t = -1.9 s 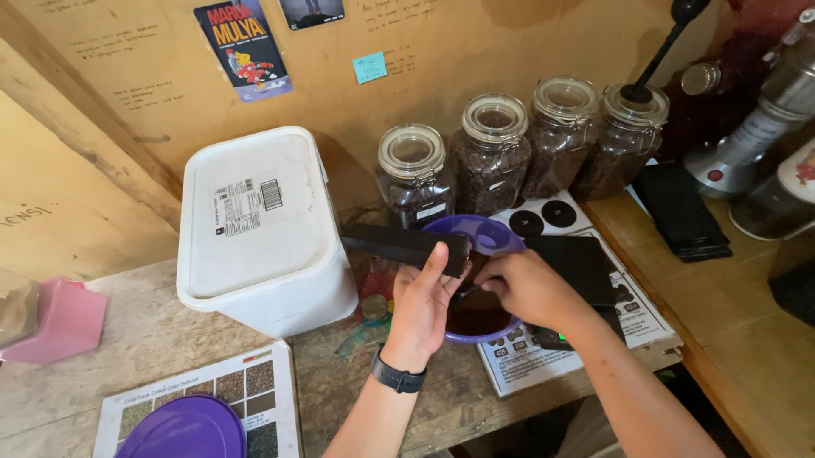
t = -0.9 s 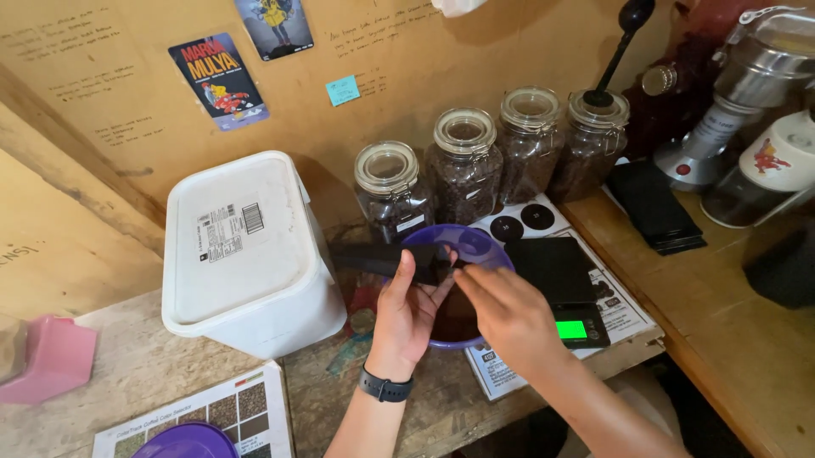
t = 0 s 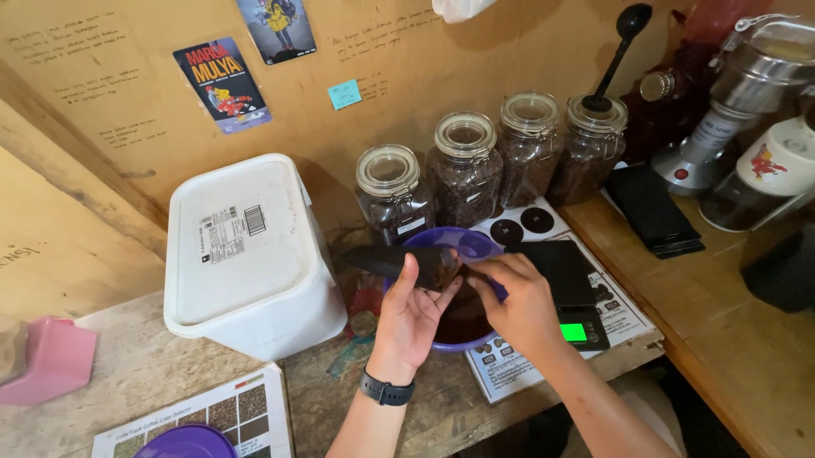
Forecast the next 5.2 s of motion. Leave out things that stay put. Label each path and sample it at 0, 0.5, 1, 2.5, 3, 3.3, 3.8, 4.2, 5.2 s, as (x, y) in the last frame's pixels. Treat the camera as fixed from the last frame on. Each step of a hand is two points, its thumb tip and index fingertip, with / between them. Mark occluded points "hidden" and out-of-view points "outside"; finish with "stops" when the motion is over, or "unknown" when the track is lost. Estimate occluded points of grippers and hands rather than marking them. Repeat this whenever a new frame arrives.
black stand-up pouch: (405, 265) (419, 264) (450, 268) (468, 274) (489, 280) (513, 313) (512, 376) (560, 334) (565, 263)
left hand: (410, 253)/(439, 247) (406, 255)/(455, 248) (401, 251)/(481, 266) (447, 272)/(448, 265) (482, 311)/(467, 281) (519, 351)/(511, 324) (510, 396)/(500, 360) (501, 406)/(493, 370) (500, 398)/(495, 375)
right hand: (474, 276)/(470, 266) (470, 269)/(466, 267) (495, 274)/(494, 274) (500, 270)/(500, 265) (549, 269)/(546, 269) (569, 304)/(567, 303) (545, 378)/(542, 359) (586, 347)/(583, 344) (585, 280)/(591, 265)

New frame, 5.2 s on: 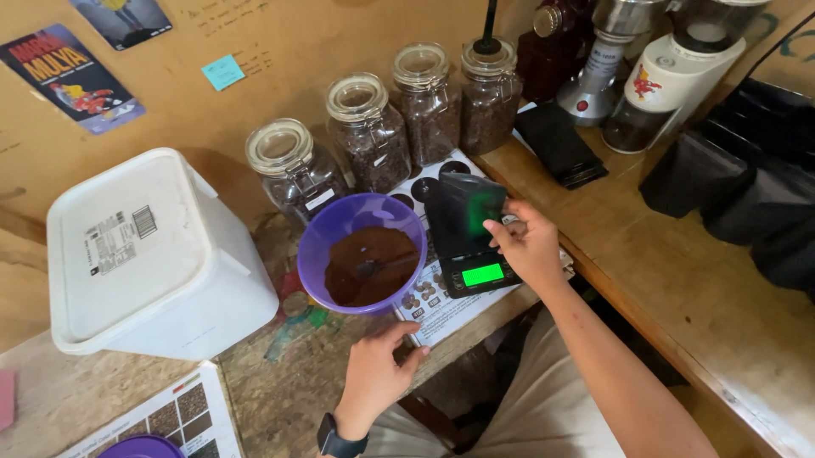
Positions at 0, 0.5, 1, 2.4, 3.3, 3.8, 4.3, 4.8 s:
black stand-up pouch: (469, 212) (469, 211) (473, 214) (237, 207) (278, 223) (287, 222) (306, 230) (320, 236)
small black spoon: (381, 263) (381, 263) (381, 263) (370, 257) (381, 269) (386, 275) (413, 246) (419, 241)
left hand: (425, 350)/(420, 330) (424, 349)/(421, 328) (420, 343)/(427, 330) (270, 229)/(211, 166) (305, 250)/(265, 178) (311, 252)/(273, 180) (323, 261)/(296, 189) (331, 266)/(310, 198)
right hand: (486, 226)/(493, 210) (486, 228)/(495, 212) (488, 230)/(496, 235) (360, 251)/(362, 244) (395, 248)/(393, 259) (384, 262)/(380, 268) (414, 241)/(414, 240) (426, 236)/(427, 239)

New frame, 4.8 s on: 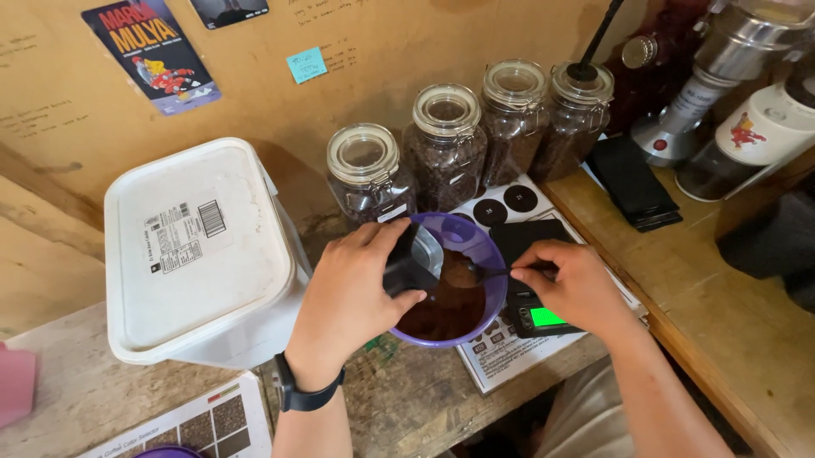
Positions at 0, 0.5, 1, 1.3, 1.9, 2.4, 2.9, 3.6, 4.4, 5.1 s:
black stand-up pouch: (413, 262) (432, 266) (423, 263) (415, 260) (470, 306) (459, 376) (475, 373) (567, 237) stops
small black spoon: (493, 271) (473, 259) (474, 251) (464, 279) (448, 284) (435, 288) stops
left hand: (421, 297)/(407, 219) (434, 301)/(422, 228) (434, 298)/(412, 223) (435, 295)/(409, 214) (521, 336)/(446, 255) (511, 397)/(423, 350) (479, 395)/(460, 394) (489, 411)/(466, 370) (490, 407)/(470, 372) (490, 409)/(470, 377)
right hand: (516, 272)/(514, 274) (498, 261)/(501, 263) (534, 263)/(526, 268) (508, 284)/(495, 276) (461, 398)/(497, 320) (472, 391)/(474, 378) (475, 395)/(480, 368) (552, 259)/(574, 258) (558, 268)/(578, 235) (550, 268)/(569, 248)

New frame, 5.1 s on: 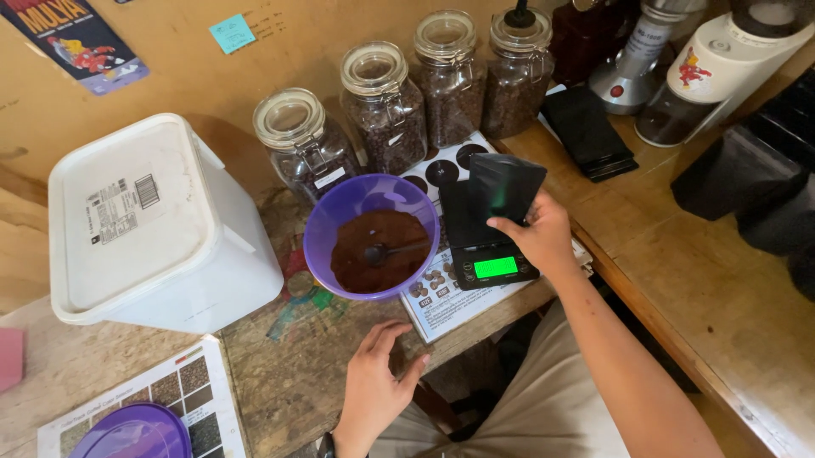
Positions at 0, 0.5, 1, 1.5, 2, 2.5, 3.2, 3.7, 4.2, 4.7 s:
black stand-up pouch: (503, 192) (465, 289) (421, 323) (408, 320) (410, 334) (403, 329) (391, 338) (401, 347) (402, 353) (396, 343)
left hand: (427, 356)/(411, 328) (417, 355)/(398, 322) (399, 349)/(388, 344) (408, 350)/(379, 350) (416, 354)/(401, 329) (407, 352)/(391, 334) (395, 346)/(389, 323) (402, 335)/(400, 329) (393, 336)/(381, 341) (373, 336)/(355, 336)
right hand: (490, 222)/(510, 201) (455, 323)/(472, 300) (425, 346)/(432, 325) (422, 339)/(435, 331) (433, 348)/(428, 308) (438, 350)/(438, 307) (430, 326)/(424, 304) (414, 327)/(411, 329) (407, 331)/(408, 338) (406, 333)/(409, 337)

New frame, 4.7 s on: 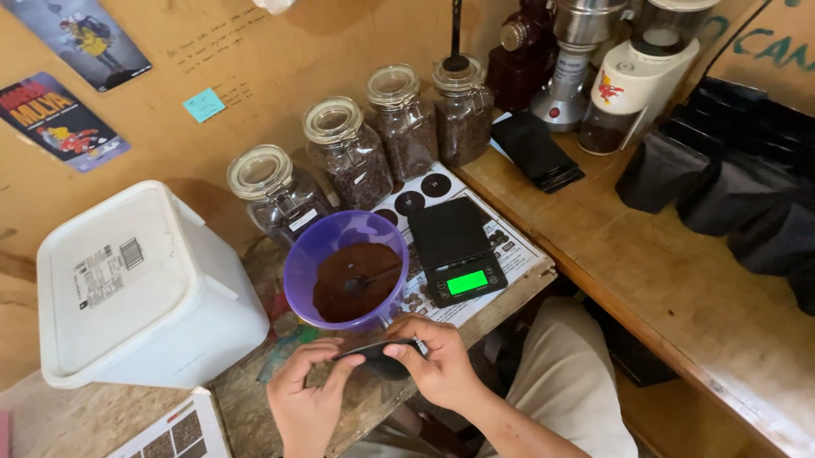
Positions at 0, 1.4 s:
black stand-up pouch: (379, 358) (557, 336)
left hand: (358, 354)/(341, 357) (538, 335)/(526, 323)
right hand: (386, 345)/(390, 349) (594, 325)/(562, 328)

